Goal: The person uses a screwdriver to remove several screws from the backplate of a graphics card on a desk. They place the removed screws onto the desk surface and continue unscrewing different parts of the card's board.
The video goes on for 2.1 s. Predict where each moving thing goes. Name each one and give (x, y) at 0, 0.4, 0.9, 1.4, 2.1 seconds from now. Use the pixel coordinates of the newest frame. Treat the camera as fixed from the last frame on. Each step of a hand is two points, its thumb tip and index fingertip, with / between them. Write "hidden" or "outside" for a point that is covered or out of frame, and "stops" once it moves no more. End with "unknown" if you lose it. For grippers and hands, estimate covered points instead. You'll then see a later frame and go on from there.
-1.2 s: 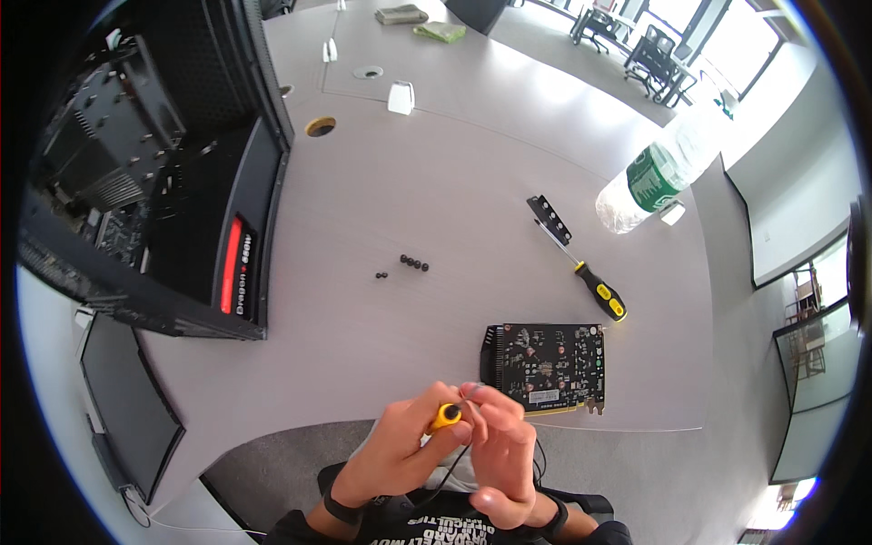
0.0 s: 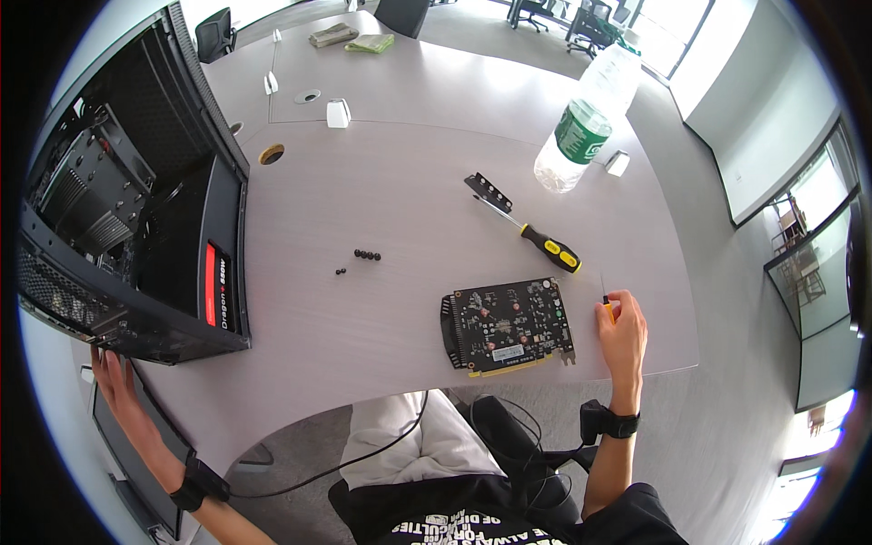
open black computer case: (136, 211) (139, 208) (134, 208) (137, 218) (114, 242)
left hand: (106, 358)/(96, 339) (104, 348)/(102, 336) (105, 350)/(100, 340) (118, 357)/(106, 347) (154, 389)/(126, 380)
right hand: (601, 307)/(611, 298) (592, 314)/(599, 301) (544, 322)/(557, 309) (546, 327)/(558, 313) (555, 299)/(552, 300)

